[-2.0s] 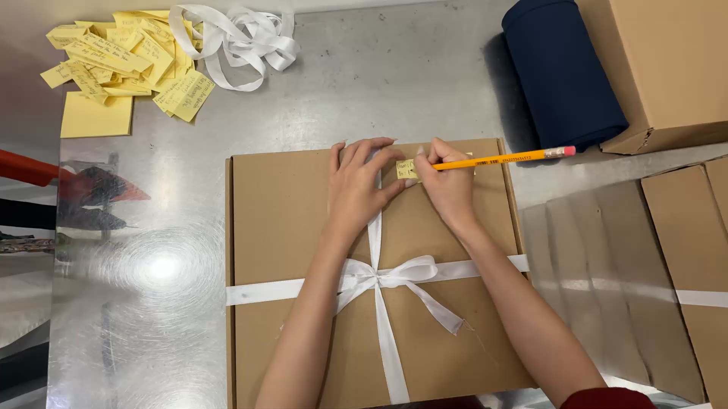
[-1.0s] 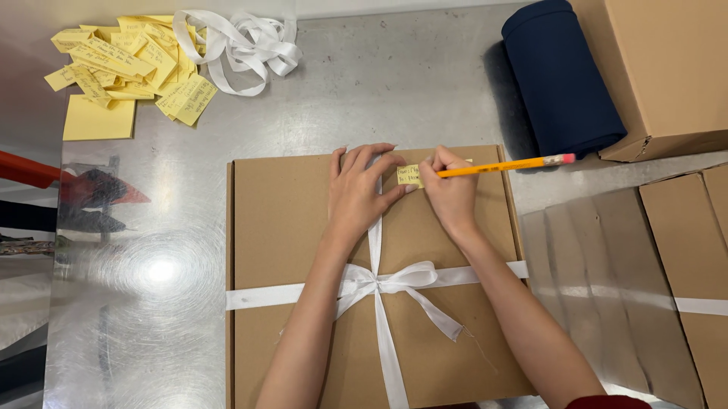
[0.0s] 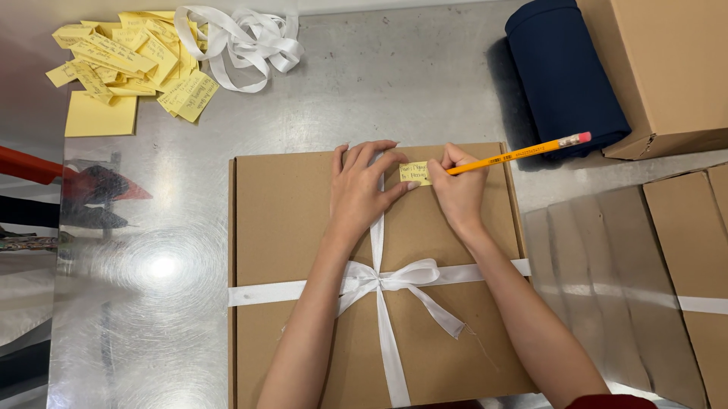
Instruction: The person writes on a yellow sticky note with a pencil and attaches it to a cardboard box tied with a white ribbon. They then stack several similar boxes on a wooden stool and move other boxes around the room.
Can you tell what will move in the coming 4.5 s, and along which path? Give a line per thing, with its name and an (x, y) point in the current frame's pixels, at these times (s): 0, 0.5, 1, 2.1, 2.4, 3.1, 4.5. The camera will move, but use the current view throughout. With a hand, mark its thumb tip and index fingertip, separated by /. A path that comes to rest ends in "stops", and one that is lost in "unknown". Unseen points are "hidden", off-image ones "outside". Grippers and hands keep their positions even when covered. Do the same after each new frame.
yellow pencil with pink eraser: (510, 157) (522, 163) (517, 166) (531, 162) stops
folded yellow sticky note: (417, 173) (425, 174) (424, 174) (428, 175) stops
right hand: (436, 165)/(447, 179) (442, 156)/(453, 176) (438, 157)/(450, 177) (449, 159)/(459, 176) (451, 158)/(463, 177) (449, 157)/(461, 177) (457, 163)/(467, 179)

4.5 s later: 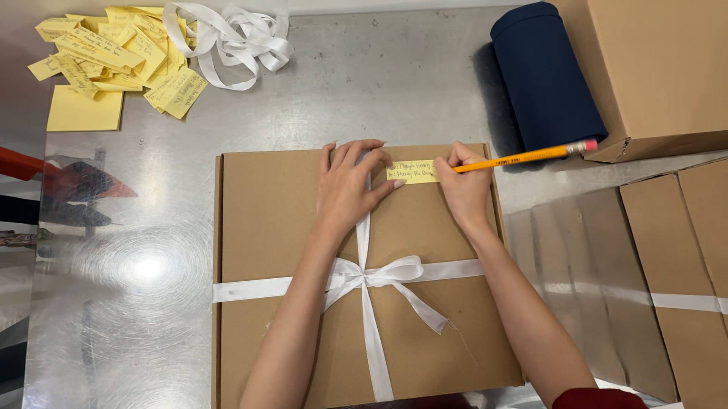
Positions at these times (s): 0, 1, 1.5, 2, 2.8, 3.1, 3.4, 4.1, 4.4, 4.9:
yellow pencil with pink eraser: (516, 158) (521, 158) (531, 159) (539, 161) (540, 160) (545, 160) (547, 162) (601, 245) (599, 294) hidden
folded yellow sticky note: (420, 172) (424, 171) (426, 171) (427, 172) (427, 171) (427, 171) (428, 171) (426, 170) (425, 167) (413, 189)
left hand: (398, 184)/(387, 167) (399, 184)/(388, 167) (398, 184)/(389, 165) (399, 184)/(389, 166) (399, 183)/(389, 165) (399, 183)/(389, 164) (399, 183)/(389, 165) (399, 166)/(385, 157) (375, 144)/(370, 147) (360, 217)/(365, 211)
right hand: (443, 162)/(453, 177) (453, 163)/(459, 176) (453, 162)/(462, 176) (456, 158)/(462, 175) (461, 164)/(468, 178) (464, 164)/(472, 178) (466, 163)/(473, 178) (467, 130)/(470, 138) (484, 132)/(469, 146) (418, 162)/(477, 88)

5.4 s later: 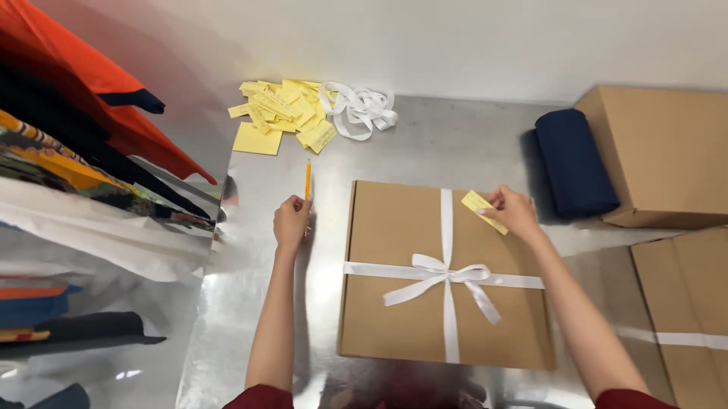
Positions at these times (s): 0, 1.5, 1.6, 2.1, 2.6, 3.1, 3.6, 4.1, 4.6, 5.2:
yellow pencil with pink eraser: (307, 189) (385, 188) stops
folded yellow sticky note: (485, 212) (526, 257) (526, 262) (525, 283) (520, 285) stops
left hand: (309, 201)/(308, 210) (492, 269)/(479, 267) (491, 274)/(479, 271) (476, 272)/(471, 273) (471, 265)/(466, 266) (479, 264)/(470, 264) (496, 290)/(478, 270) (495, 292)/(476, 268) (496, 294)/(475, 271) (469, 276)/(453, 260)
right hand: (480, 214)/(489, 202) (521, 248)/(520, 242) (518, 254)/(517, 245) (512, 272)/(511, 263) (526, 276)/(526, 271) (528, 281)/(527, 274) (518, 290)/(520, 272) (502, 295)/(514, 259) (526, 298)/(547, 271) (538, 291)/(534, 277)

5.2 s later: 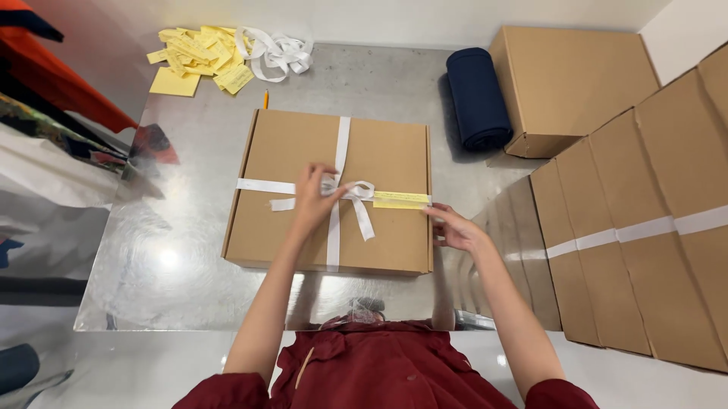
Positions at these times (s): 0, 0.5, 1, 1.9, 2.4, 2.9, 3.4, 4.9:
folded yellow sticky note: (402, 200) (395, 202) (431, 188) (450, 180) (464, 201) (455, 211) stops
cardboard box tied with white ribbon: (336, 192) (331, 193) (347, 156) (362, 166) (382, 179) (370, 194) (382, 175) (539, 202)
left hand: (351, 188)/(336, 174) (258, 195)/(241, 211) (255, 144)/(266, 153) (261, 121)/(276, 120) (281, 83)/(296, 91) (281, 84)/(300, 106) (267, 84)/(290, 112) (268, 97)/(292, 108)
right hand: (421, 205)/(432, 203) (400, 209)/(420, 213) (441, 201)/(445, 205) (458, 184)/(463, 189) (474, 206)/(463, 219) (472, 222)/(450, 251) (491, 245)/(523, 221) (444, 259)/(498, 242)

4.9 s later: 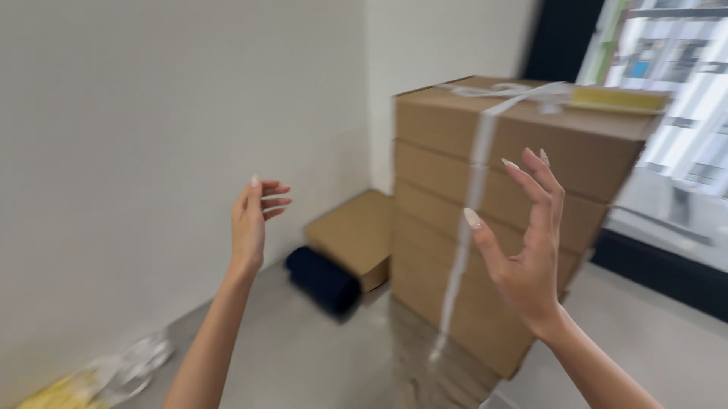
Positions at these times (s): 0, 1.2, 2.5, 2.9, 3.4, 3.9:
yellow pencil with pink eraser: (255, 254) (255, 254) (180, 297) (186, 270) stops
left hand: (255, 181)/(278, 186) (251, 323)/(258, 324) (201, 287)/(218, 287) (209, 258)/(223, 263) (244, 317)/(252, 319) (240, 343)/(246, 346)
right hand: (475, 216)/(508, 169) (366, 325)/(365, 297) (330, 274)/(337, 245) (327, 279)/(336, 246) (324, 279)/(334, 249) (359, 334)/(356, 307)

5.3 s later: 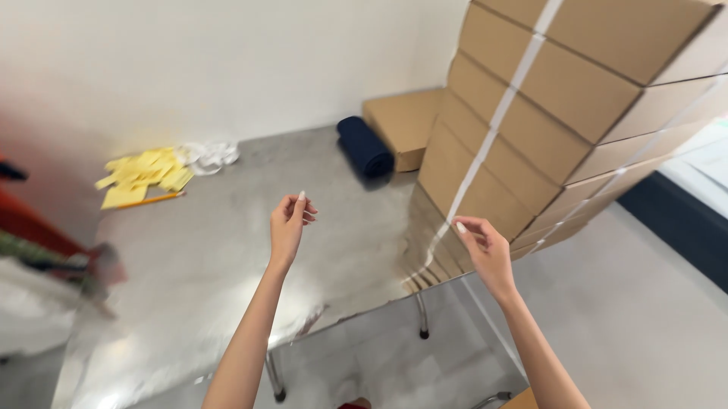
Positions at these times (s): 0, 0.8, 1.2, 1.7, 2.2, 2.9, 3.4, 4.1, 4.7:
cardboard box tied with white ribbon: hidden outside outside outside outside (704, 232) outside outside outside
left hand: (302, 196)/(311, 205) (431, 56)/(422, 57) (459, 9)/(454, 19) outside outside (501, 169)/(481, 165) (471, 358)/(470, 357) outside/(481, 395) outside
right hand: (459, 229)/(455, 221) (560, 108)/(639, 107) (616, 30)/(646, 91) outside/(691, 43) outside/(715, 73) outside outside outside outside

